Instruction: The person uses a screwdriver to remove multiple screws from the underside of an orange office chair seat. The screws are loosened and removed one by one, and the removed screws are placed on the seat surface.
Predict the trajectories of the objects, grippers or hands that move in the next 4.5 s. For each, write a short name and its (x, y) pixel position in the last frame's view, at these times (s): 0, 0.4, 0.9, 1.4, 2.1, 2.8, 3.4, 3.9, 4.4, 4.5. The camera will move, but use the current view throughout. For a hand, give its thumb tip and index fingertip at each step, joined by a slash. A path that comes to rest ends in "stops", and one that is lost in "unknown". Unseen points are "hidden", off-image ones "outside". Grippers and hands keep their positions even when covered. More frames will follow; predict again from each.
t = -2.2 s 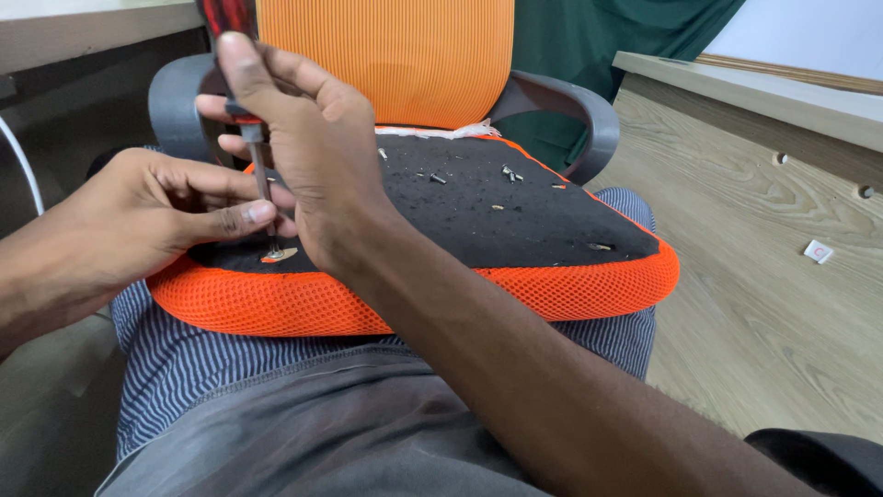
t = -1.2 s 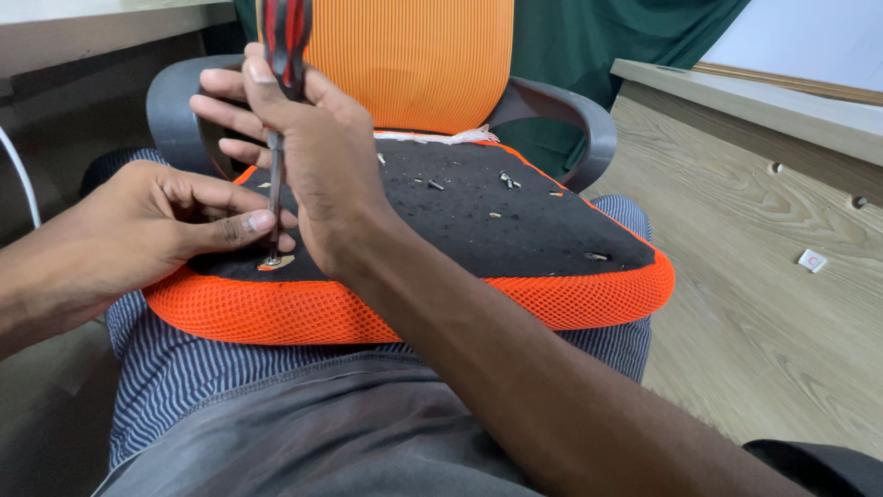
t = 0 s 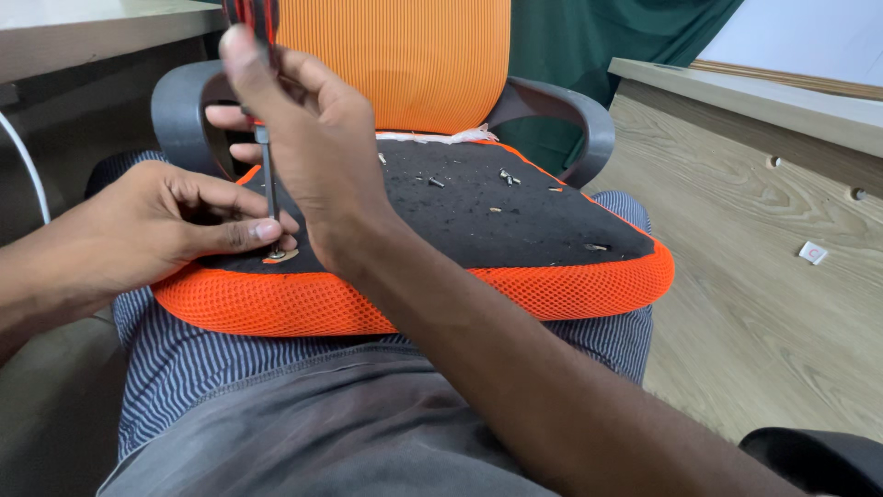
right hand: (250, 56)/(231, 72) (247, 48)/(241, 48) (272, 34)/(246, 50) (261, 31)/(252, 35) (239, 58)/(243, 53) (250, 61)/(242, 69) (248, 45)/(248, 36) (240, 65)/(247, 64) (235, 66)/(257, 53) (238, 62)/(253, 54)

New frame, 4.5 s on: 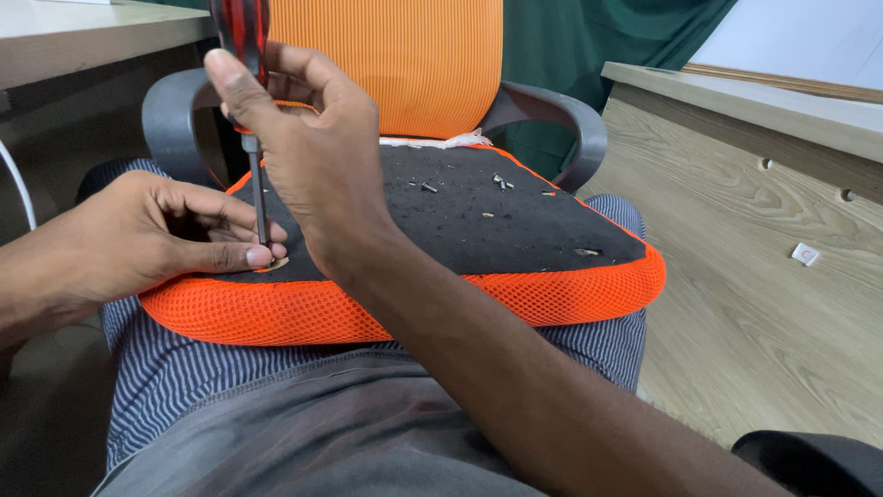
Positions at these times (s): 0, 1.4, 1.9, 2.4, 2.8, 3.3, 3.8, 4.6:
red and black screwdriver: (250, 133) (264, 135) (257, 130) (269, 132) (262, 130) (274, 133) (268, 134) (258, 129)
right hand: (223, 69)/(241, 60) (238, 67)/(240, 72) (238, 59)/(242, 49) (266, 45)/(252, 46) (254, 34)/(243, 39) (263, 50)/(255, 47) (244, 50)/(240, 65) (237, 57)/(241, 54)

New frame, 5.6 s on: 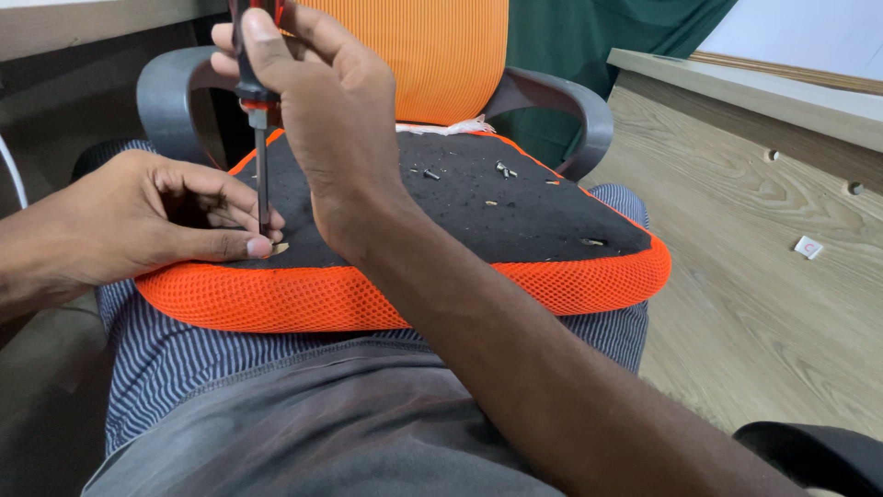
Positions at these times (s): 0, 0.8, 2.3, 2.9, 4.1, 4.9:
right hand: (237, 7)/(240, 7) outside (224, 14)/(226, 1) (225, 21)/(235, 16) (275, 4)/(243, 13) (257, 13)/(243, 10)

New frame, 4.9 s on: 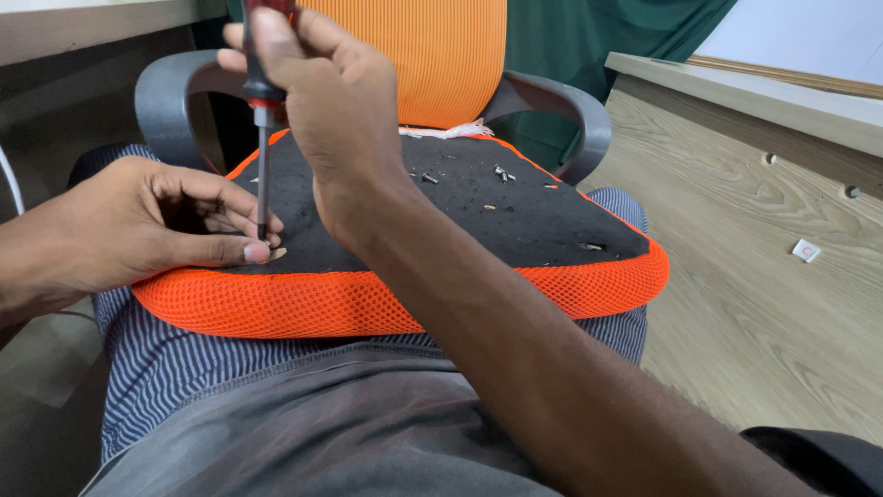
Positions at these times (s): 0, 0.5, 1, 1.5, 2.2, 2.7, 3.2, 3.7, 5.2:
red and black screwdriver: (263, 105) (250, 103) (265, 105) (268, 104) (264, 103) (280, 103) (291, 107) (277, 101) (265, 99)
right hand: (255, 17)/(241, 14) (237, 13)/(226, 15) (261, 9)/(243, 15) (267, 15)/(255, 16) (233, 37)/(250, 22) (271, 35)/(267, 35) (281, 19)/(268, 28) (289, 9)/(259, 17) (256, 21)/(245, 12)

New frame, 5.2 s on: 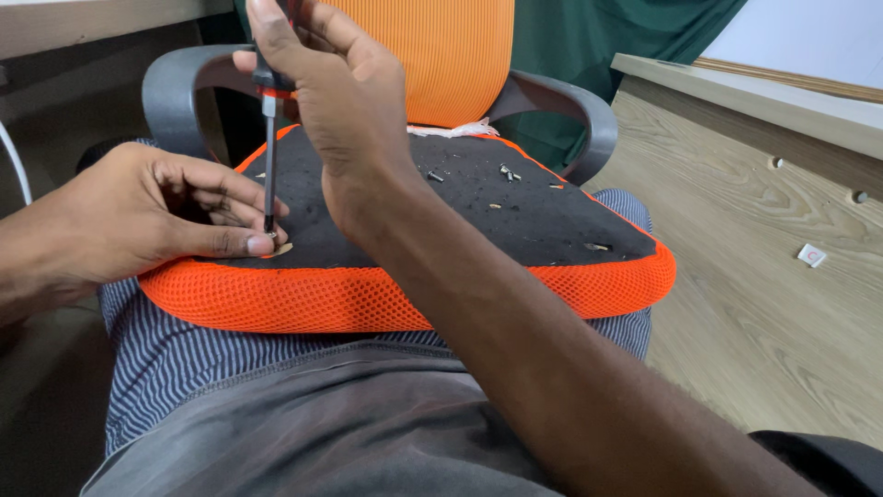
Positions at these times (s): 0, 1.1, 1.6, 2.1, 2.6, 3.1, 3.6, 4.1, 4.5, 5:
red and black screwdriver: (272, 94) (268, 92) (271, 93) (273, 91) (274, 92) (275, 90) (270, 89) (263, 88) stops
right hand: (264, 15)/(253, 7) outside/(243, 13) (281, 9)/(250, 13) (276, 14)/(254, 18) (266, 8)/(255, 14) (285, 15)/(257, 26) (257, 10)/(254, 20) (261, 2)/(242, 13) (241, 2)/(229, 2) outside

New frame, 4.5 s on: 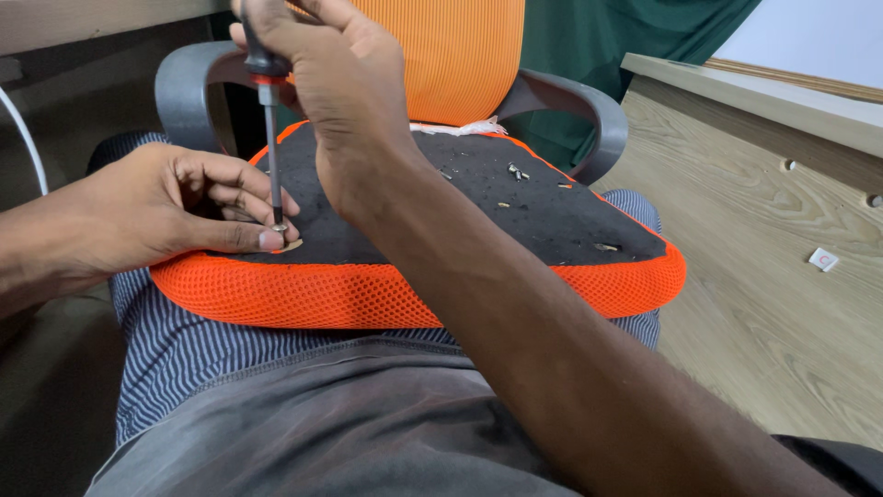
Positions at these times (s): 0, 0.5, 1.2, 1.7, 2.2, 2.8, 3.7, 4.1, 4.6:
red and black screwdriver: (268, 81) (273, 81) (260, 80) (282, 83) (296, 87) (276, 88) (276, 87) (273, 85) (268, 87)
right hand: outside outside (254, 3)/(238, 21) (252, 8)/(256, 15) (261, 10)/(270, 17) (249, 33)/(263, 15) (253, 35)/(260, 28) (245, 30)/(248, 26) (239, 35)/(249, 26)

